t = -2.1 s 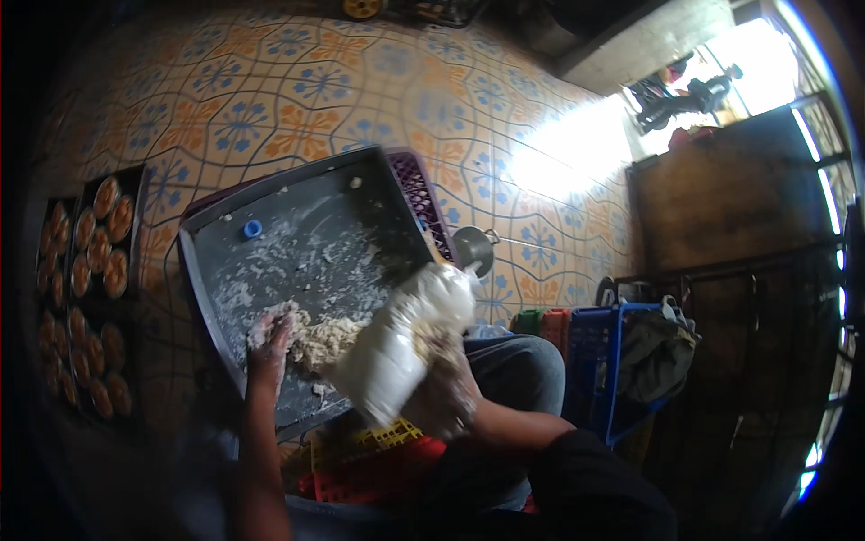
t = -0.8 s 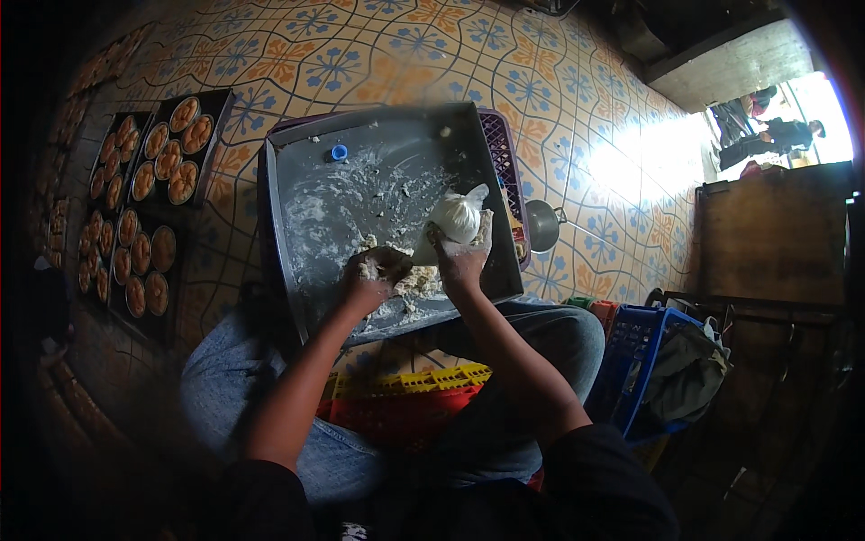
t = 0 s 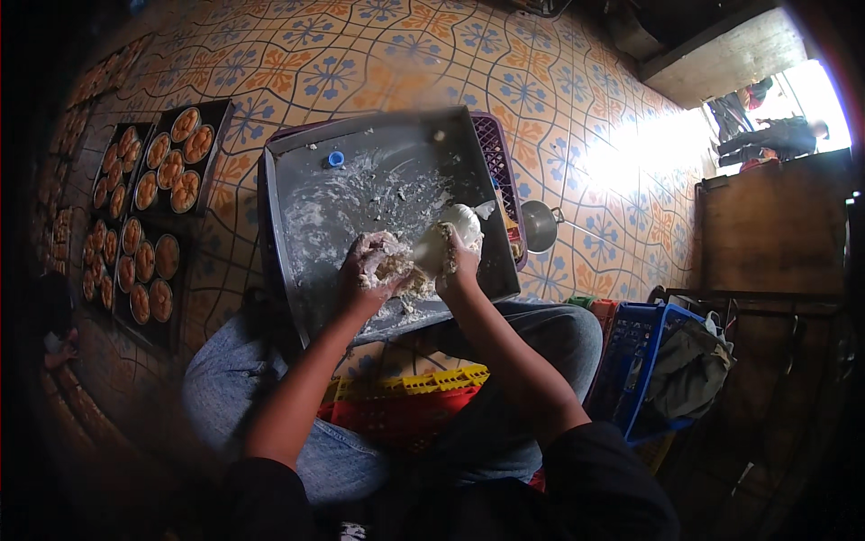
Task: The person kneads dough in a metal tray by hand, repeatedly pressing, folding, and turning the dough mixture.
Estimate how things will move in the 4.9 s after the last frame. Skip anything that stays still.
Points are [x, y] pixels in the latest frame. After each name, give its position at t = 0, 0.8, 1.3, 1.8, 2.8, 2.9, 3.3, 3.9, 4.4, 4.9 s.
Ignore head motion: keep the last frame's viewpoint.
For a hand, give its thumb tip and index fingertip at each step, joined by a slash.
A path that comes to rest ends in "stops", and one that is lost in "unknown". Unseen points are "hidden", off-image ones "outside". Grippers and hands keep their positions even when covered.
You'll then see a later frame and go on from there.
white plastic bag of flour: [450, 234] [444, 244] [443, 247] [466, 234] [395, 244] [390, 243] [380, 248] [374, 250] [365, 252] [364, 245]
left hand: [406, 274]/[397, 251] [407, 284]/[398, 257] [414, 288]/[412, 271] [422, 304]/[421, 289] [406, 287]/[393, 264] [402, 283]/[390, 262] [397, 279]/[387, 251] [392, 273]/[386, 247] [387, 272]/[385, 246] [379, 266]/[372, 243]
right hand: [446, 226]/[458, 221] [444, 236]/[438, 235] [448, 229]/[436, 229] [488, 217]/[485, 218] [387, 259]/[408, 238] [384, 262]/[403, 237] [382, 268]/[393, 233] [375, 272]/[386, 235] [367, 274]/[377, 234] [364, 272]/[373, 234]

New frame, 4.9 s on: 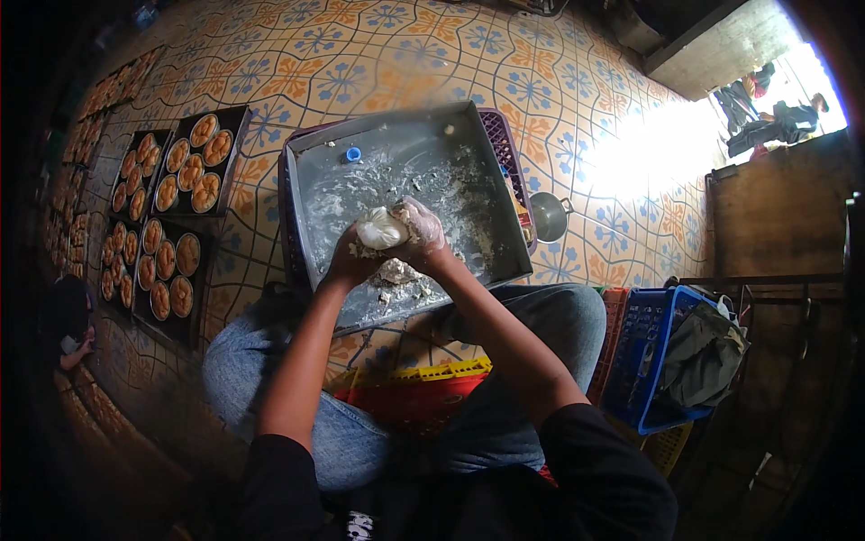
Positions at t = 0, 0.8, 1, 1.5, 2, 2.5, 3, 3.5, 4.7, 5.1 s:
white plastic bag of flour: [381, 230] [364, 242] [371, 235] [400, 226] [395, 229] [402, 228] [412, 225] [387, 230] [398, 222] [406, 227]
left hand: [395, 251]/[389, 230] [384, 255]/[373, 224] [380, 250]/[367, 219] [418, 257]/[407, 230] [408, 249]/[400, 223] [413, 256]/[414, 231] [422, 250]/[423, 226] [394, 253]/[396, 229] [411, 242]/[412, 219] [424, 249]/[425, 229]
right hand: [381, 254]/[389, 217] [377, 255]/[371, 225] [378, 250]/[376, 213] [404, 249]/[416, 210] [408, 247]/[410, 208] [407, 249]/[418, 209] [416, 241]/[429, 208] [394, 247]/[400, 215] [406, 243]/[417, 208] [409, 243]/[419, 212]

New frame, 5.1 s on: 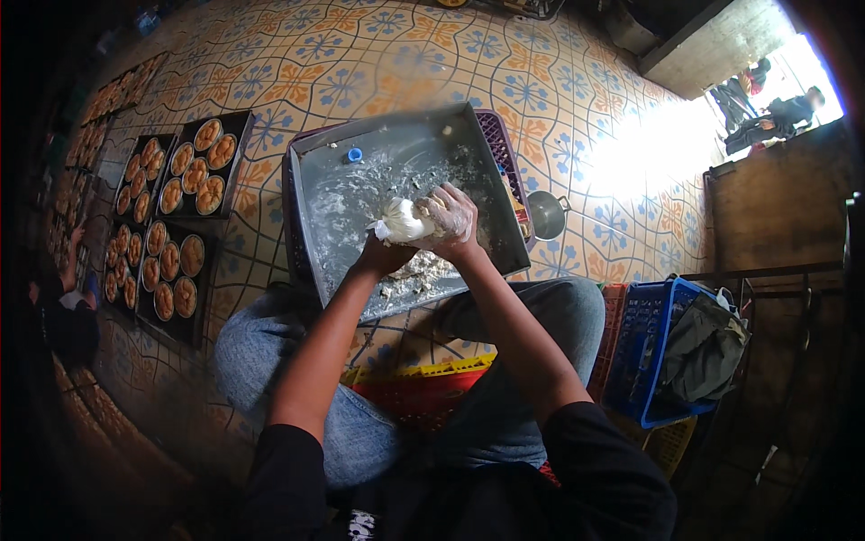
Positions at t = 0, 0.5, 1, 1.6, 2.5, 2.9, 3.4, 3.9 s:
white plastic bag of flour: [404, 222] [428, 195] [498, 174] [499, 148] [509, 149] stops
lump of pale dough: [418, 264] [418, 264] [420, 248] [424, 236] [442, 259] [435, 268] [401, 258] [414, 259]
left hand: [422, 244]/[422, 224] [427, 240]/[416, 217] [404, 251]/[401, 228] [406, 248]/[399, 232] [393, 255]/[391, 232] [393, 270]/[386, 233] [378, 259]/[380, 238] [393, 289]/[391, 256]
right hand: [407, 236]/[417, 206] [418, 215]/[440, 186] [512, 159]/[495, 165] [504, 139]/[502, 142] [442, 168]/[432, 148] [411, 242]/[416, 218] [409, 249]/[413, 236] [430, 268]/[419, 246]

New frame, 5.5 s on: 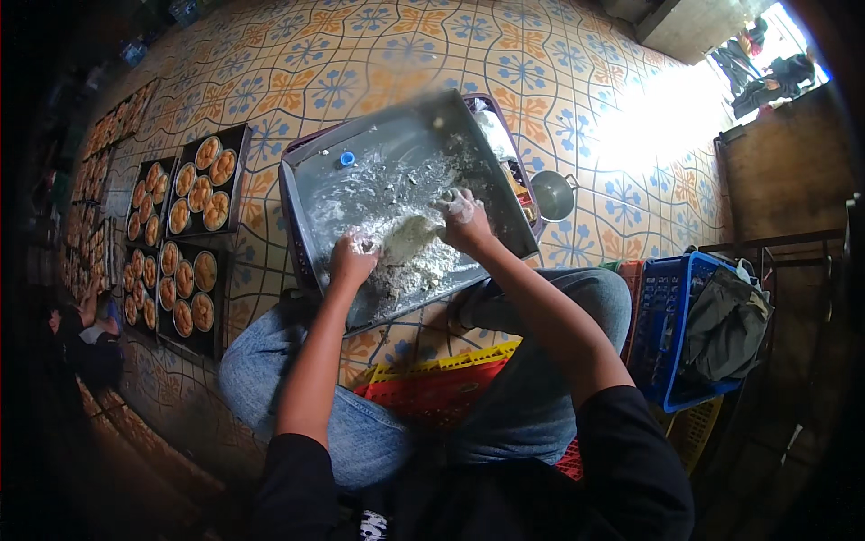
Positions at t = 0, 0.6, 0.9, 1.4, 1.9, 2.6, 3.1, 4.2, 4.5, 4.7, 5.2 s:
lump of pale dough: [411, 242] [418, 238] [432, 252] [421, 258] [428, 249] [421, 254] [418, 241] [442, 218] [422, 250] [417, 252] [434, 264]
left hand: [389, 246]/[377, 233] [402, 259]/[392, 229] [406, 262]/[394, 250] [418, 283]/[402, 240] [413, 272]/[386, 230] [416, 285]/[386, 233] [428, 273]/[413, 249] [425, 269]/[409, 249] [414, 272]/[398, 251] [415, 277]/[398, 245] [406, 236]/[383, 198]
right hand: [442, 233]/[435, 208] [420, 244]/[412, 219] [435, 258]/[440, 236] [420, 265]/[430, 254] [418, 233]/[424, 214] [404, 239]/[407, 223] [442, 229]/[443, 209] [430, 230]/[434, 214] [421, 237]/[427, 225] [423, 233]/[435, 220] [439, 168]/[451, 138]

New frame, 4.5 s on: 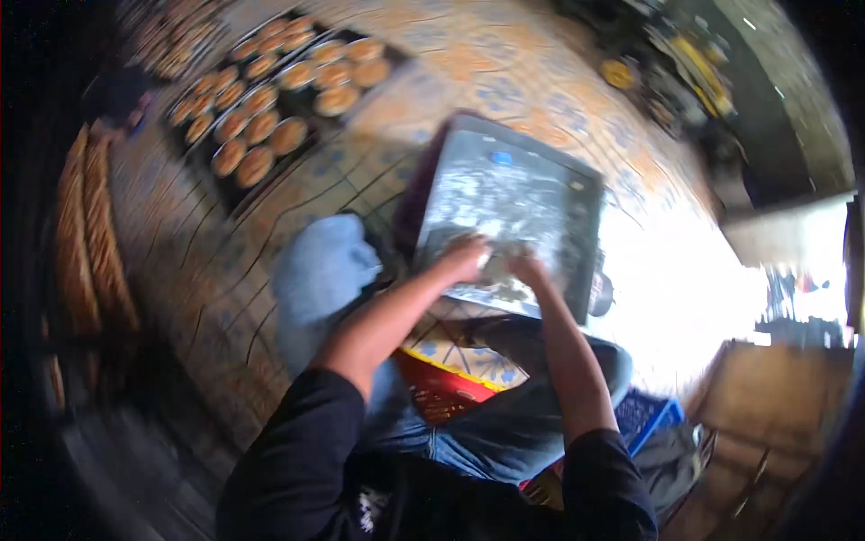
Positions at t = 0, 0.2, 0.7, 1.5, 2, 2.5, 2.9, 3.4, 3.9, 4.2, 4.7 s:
lump of pale dough: [499, 266] [498, 265] [503, 284] [497, 280] [499, 283] [502, 282] [501, 284] [514, 266] [496, 276] [495, 272] [509, 272]
left hand: [485, 278]/[483, 254] [488, 283]/[489, 249] [497, 247]/[501, 207] [485, 285]/[494, 245] [504, 250]/[515, 220] [508, 250]/[520, 230] [476, 294]/[485, 258] [497, 278]/[494, 254] [481, 284]/[483, 266] [482, 283]/[486, 266] [476, 239]/[467, 225]
right hand: [503, 257]/[510, 251] [510, 254]/[520, 252] [552, 218]/[573, 204] [524, 254]/[526, 231] [528, 251]/[528, 240] [522, 256]/[522, 245] [512, 288]/[519, 275] [519, 281]/[520, 272] [499, 282]/[515, 274] [504, 276]/[512, 274] [505, 278]/[516, 254]

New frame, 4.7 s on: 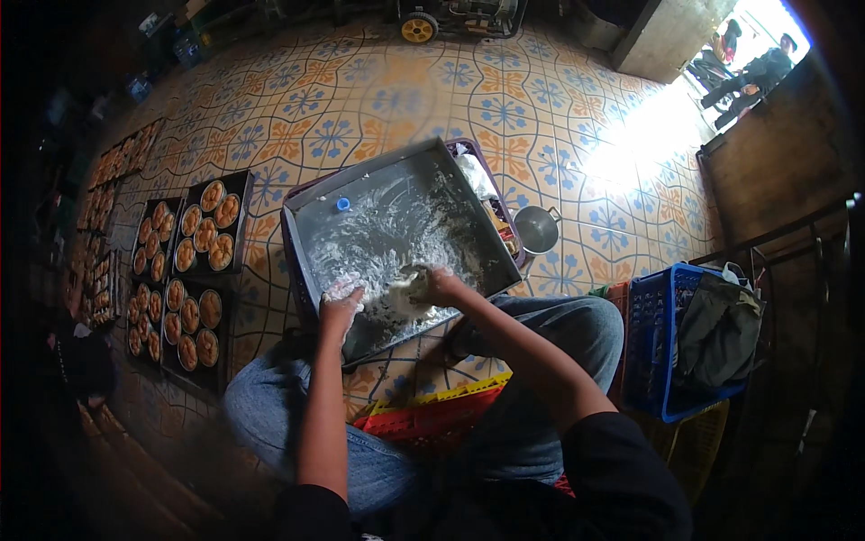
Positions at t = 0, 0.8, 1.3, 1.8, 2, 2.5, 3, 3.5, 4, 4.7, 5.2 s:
lump of pale dough: [411, 292] [414, 282] [407, 296] [405, 300] [404, 304] [377, 310] [404, 280] [410, 291] [394, 280] [376, 297] [381, 281]
left hand: [359, 293]/[349, 286] [430, 286]/[421, 266] [393, 316]/[371, 267] [398, 357]/[393, 300] [388, 356]/[385, 298] [368, 348]/[357, 294] [411, 287]/[398, 256] [423, 301]/[418, 277] [433, 263]/[418, 240] [340, 282]/[321, 265] [363, 312]/[354, 280]
right hand: [408, 301]/[404, 274] [440, 241]/[443, 223] [428, 278]/[419, 261] [406, 276]/[399, 268] [407, 281]/[400, 273] [385, 286]/[389, 277] [414, 257]/[414, 239] [428, 240]/[426, 235] [447, 232]/[445, 223] [390, 306]/[368, 282] [386, 291]/[381, 258]

